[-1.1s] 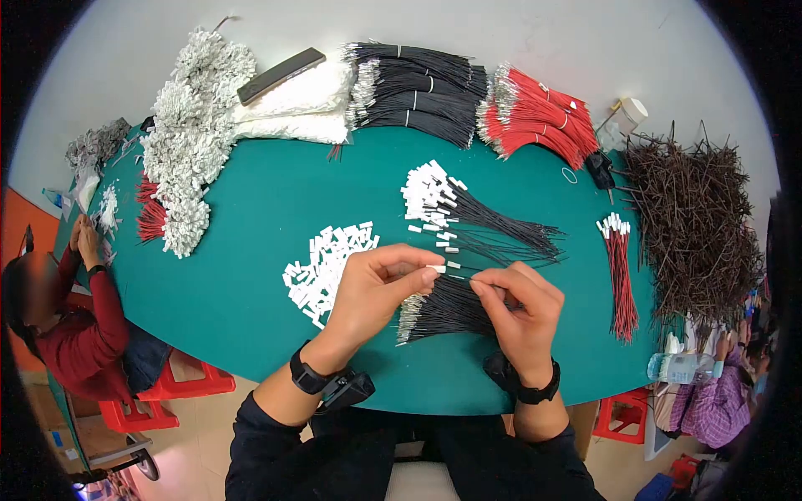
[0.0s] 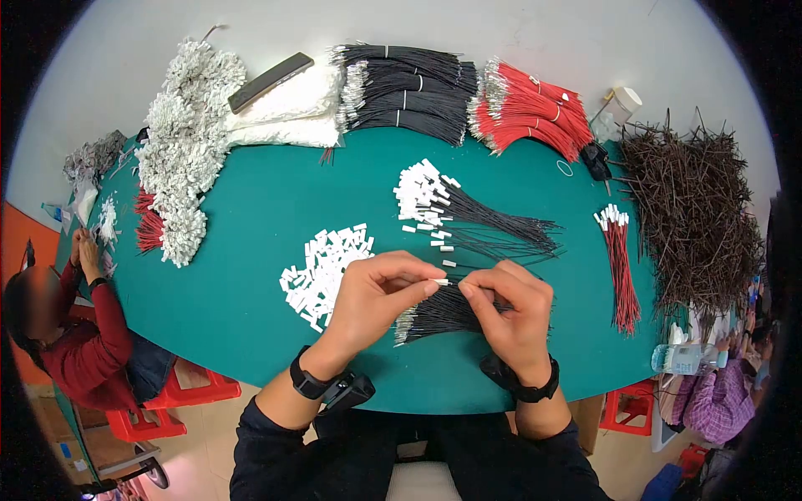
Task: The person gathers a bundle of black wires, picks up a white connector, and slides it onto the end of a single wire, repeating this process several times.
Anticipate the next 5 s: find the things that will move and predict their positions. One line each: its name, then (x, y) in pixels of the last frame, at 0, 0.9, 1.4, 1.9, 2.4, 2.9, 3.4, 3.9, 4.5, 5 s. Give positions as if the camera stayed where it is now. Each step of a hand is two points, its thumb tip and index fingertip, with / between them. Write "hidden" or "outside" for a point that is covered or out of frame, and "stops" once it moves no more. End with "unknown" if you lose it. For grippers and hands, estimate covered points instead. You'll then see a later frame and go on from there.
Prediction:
small white connector: hidden hidden hidden hidden (425, 270) (428, 271) (432, 275) (434, 279) (438, 284) (442, 287)
left hand: (432, 287)/(437, 273) (418, 246)/(422, 231) (367, 307)/(375, 292) (383, 297)/(388, 290) (416, 268)/(419, 261) (418, 268)/(421, 263) (421, 272)/(424, 268) (425, 278)/(426, 272) (429, 285)/(429, 279) (432, 288)/(434, 282)
right hand: (467, 286)/(471, 282) (492, 258)/(498, 242) (447, 305)/(452, 299) (455, 288)/(457, 288) (464, 285)/(468, 277) (465, 284)/(468, 277) (464, 287)/(468, 279) (465, 288)/(467, 283) stops

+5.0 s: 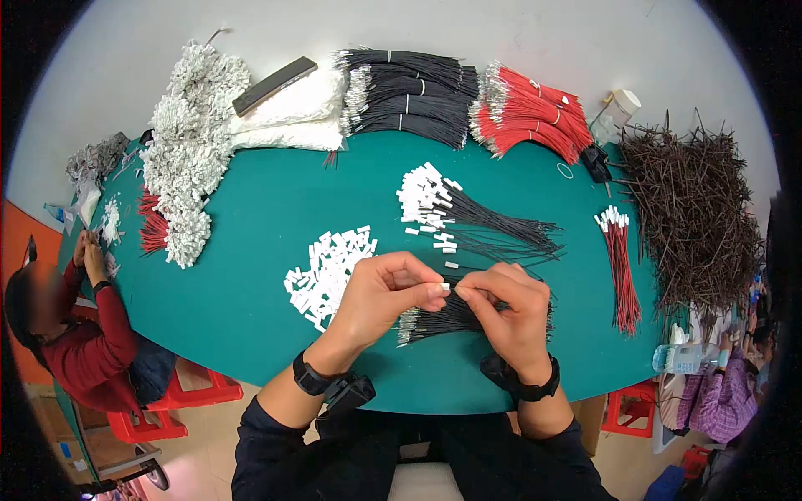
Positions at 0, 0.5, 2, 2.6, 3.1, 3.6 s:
left hand: (435, 288)/(437, 282) (417, 251)/(417, 238) (405, 271)/(403, 267) (423, 273)/(435, 250) (425, 270)/(434, 259) (425, 267)/(429, 263)
right hand: (464, 291)/(465, 285) (498, 256)/(505, 242) (463, 282)/(460, 275) (468, 284)/(469, 275) (472, 282)/(472, 274) (474, 280)/(476, 277)

